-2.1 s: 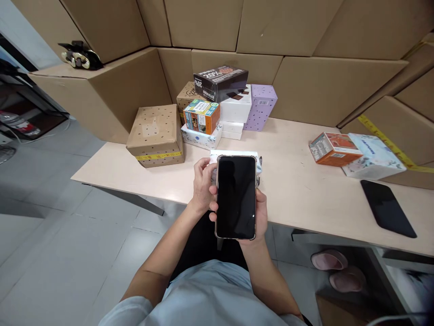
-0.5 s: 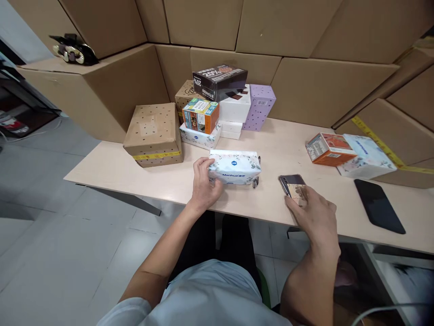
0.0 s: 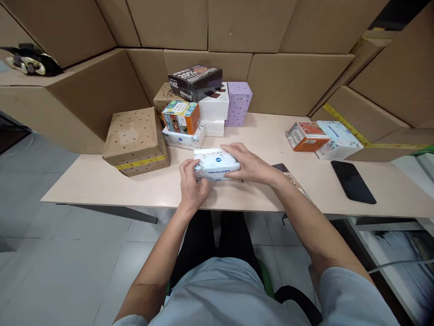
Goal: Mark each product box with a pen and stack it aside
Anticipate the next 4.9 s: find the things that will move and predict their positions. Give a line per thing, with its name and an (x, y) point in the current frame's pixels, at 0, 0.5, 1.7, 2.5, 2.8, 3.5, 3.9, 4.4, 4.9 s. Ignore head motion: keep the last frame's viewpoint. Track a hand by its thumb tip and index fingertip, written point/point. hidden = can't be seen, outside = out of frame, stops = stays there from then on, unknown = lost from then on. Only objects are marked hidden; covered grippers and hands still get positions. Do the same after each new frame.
white and blue tissue pack: (216, 164) (288, 110) (349, 118) stops
orange box with colorful printing: (180, 117) (180, 117) (180, 123) (217, 165) (217, 164) (214, 166) (214, 168) (216, 168) (219, 166)
left hand: (200, 179)/(200, 162) (198, 178)/(191, 160) (197, 175)/(192, 160) (200, 167)/(201, 162) (207, 170)/(192, 156) (200, 170)/(196, 162) (192, 172)/(188, 161) (198, 180)/(190, 163) (197, 178)/(190, 164)
right hand: (226, 176)/(217, 147) (285, 123)/(308, 104) (187, 134)/(189, 109) (230, 154)/(227, 162) (211, 181)/(221, 153) (228, 160)/(221, 161) (234, 162)/(233, 148) (225, 173)/(229, 148) (231, 160)/(226, 156)

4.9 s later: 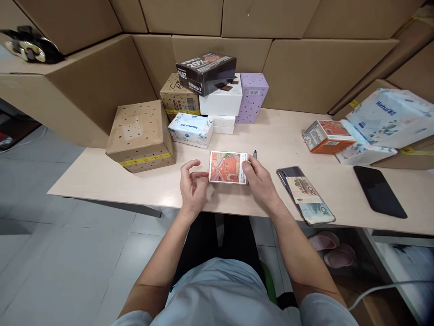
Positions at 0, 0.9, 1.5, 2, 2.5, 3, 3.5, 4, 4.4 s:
smartphone with banknotes in clear case: (305, 194) (305, 194) (305, 194) (305, 194) (305, 194) (305, 194) (305, 194) (305, 194) (292, 182)
black pen: (255, 156) (255, 156) (254, 168) (288, 163) (264, 151) (256, 148) (275, 152) (250, 174) (247, 183)
left hand: (204, 178)/(197, 164) (205, 179)/(200, 164) (209, 183)/(205, 164) (209, 184)/(218, 167) (212, 182)/(221, 171) stops
right hand: (243, 161)/(236, 155) (255, 157)/(245, 158) (257, 170)/(250, 170) (281, 155)/(284, 156) (244, 151)/(244, 155) (237, 154)/(238, 159) (259, 146)/(256, 146) (250, 170)/(242, 163) (276, 185)/(302, 168)

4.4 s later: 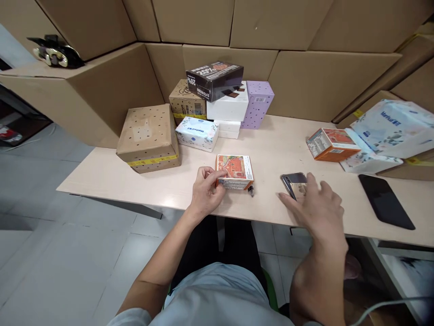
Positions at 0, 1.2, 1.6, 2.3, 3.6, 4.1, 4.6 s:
smartphone with banknotes in clear case: (296, 187) (241, 211) (244, 198) (297, 193) (311, 197) stops
orange box with colorful printing: (235, 171) (235, 171) (235, 171) (235, 171) (261, 145) outside outside
left hand: (216, 185)/(226, 173) (218, 182)/(221, 183) (218, 185)/(223, 182) (217, 184)/(226, 172) (211, 179)/(212, 161) (213, 180)/(218, 165) (215, 180)/(219, 166)
right hand: (279, 190)/(306, 174) (251, 191)/(221, 190) (257, 182)/(226, 178) (306, 188)/(291, 178) (258, 161)/(268, 134) (414, 108)/outside (339, 122)/(361, 109)

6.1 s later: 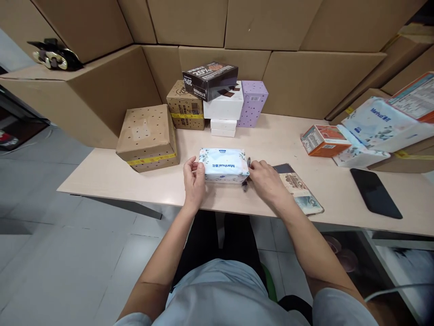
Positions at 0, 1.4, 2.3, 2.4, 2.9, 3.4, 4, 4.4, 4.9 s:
black pen: (248, 173) (279, 166) (281, 167) (281, 166) (300, 156) (264, 145) (259, 147) (258, 147) (262, 148)
white and blue tissue pack: (223, 166) (234, 162) (236, 170) (236, 170) (237, 168) (233, 170) stops
left hand: (200, 163)/(195, 158) (209, 168)/(211, 160) (208, 170)/(210, 172) (210, 170)/(210, 170) (227, 181)/(231, 172) (229, 182)/(232, 176) stops
right hand: (252, 174)/(246, 173) (263, 160)/(263, 156) (266, 159)/(266, 160) (267, 158)/(266, 160) (293, 141)/(279, 140) (239, 148)/(242, 155) (237, 152)/(240, 160) (236, 153)/(238, 160) (238, 149)/(240, 157)

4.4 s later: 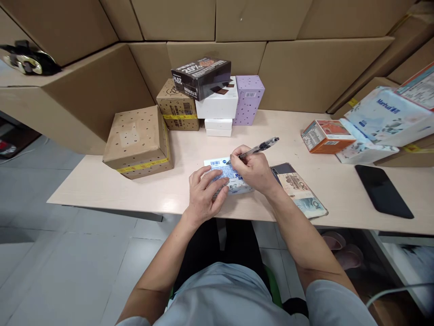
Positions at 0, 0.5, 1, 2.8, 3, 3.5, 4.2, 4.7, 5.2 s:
smartphone with banknotes in clear case: (299, 189) (299, 189) (299, 189) (228, 208) (230, 206) (243, 203) (290, 180) (315, 197) (315, 197)
black pen: (254, 150) (258, 151) (261, 158) (257, 171) stops
white and blue tissue pack: (229, 175) (229, 175) (233, 174) (250, 170) (252, 170) (213, 170) (230, 174) (224, 168) (293, 110)
left hand: (224, 187)/(228, 181) (224, 187)/(227, 181) (223, 186)/(227, 180) (217, 187)/(220, 180) (218, 199)/(221, 186) (222, 193)/(223, 186) (217, 187)/(223, 175) (209, 180)/(211, 165) (211, 179)/(207, 163)
right hand: (231, 156)/(234, 164) (233, 153)/(236, 160) (264, 164)/(254, 159) (245, 183)/(215, 182) (248, 181)/(218, 181) (263, 179)/(231, 178) (282, 185)/(297, 172) (233, 183)/(230, 152) (289, 128)/(319, 101)

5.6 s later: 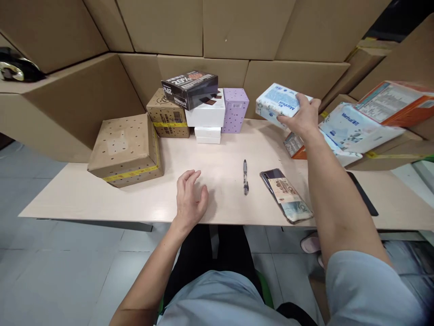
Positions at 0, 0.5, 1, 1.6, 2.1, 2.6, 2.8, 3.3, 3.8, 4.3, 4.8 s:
black pen: (245, 177) (245, 177) (245, 177) (244, 179) (253, 185) (258, 188) stops
white and blue tissue pack: (283, 106) (296, 121) (301, 122) stops
flat dotted cardboard box with yellow tape: (126, 149) (126, 149) (126, 143) (142, 168) (214, 163) (217, 161) (213, 153) (213, 164) (214, 159) (217, 169) (215, 168)
left hand: (202, 187)/(201, 173) (195, 185)/(193, 172) (153, 157)/(134, 152) (90, 186)/(98, 181) (184, 168)/(185, 165) (174, 167)/(179, 163) (178, 173)/(178, 163) (159, 175)/(165, 160) (158, 179)/(170, 161) (160, 180)/(169, 171) (164, 184)/(171, 169)
right hand: (277, 118)/(300, 98) (309, 110)/(311, 107) (278, 149)/(271, 145) (247, 180)/(243, 180) (255, 178)/(248, 177) (268, 155)/(254, 155) (249, 165)/(247, 153) (261, 168)/(249, 162) (261, 172)/(248, 152) (275, 168)/(254, 160) (273, 168)/(254, 174)

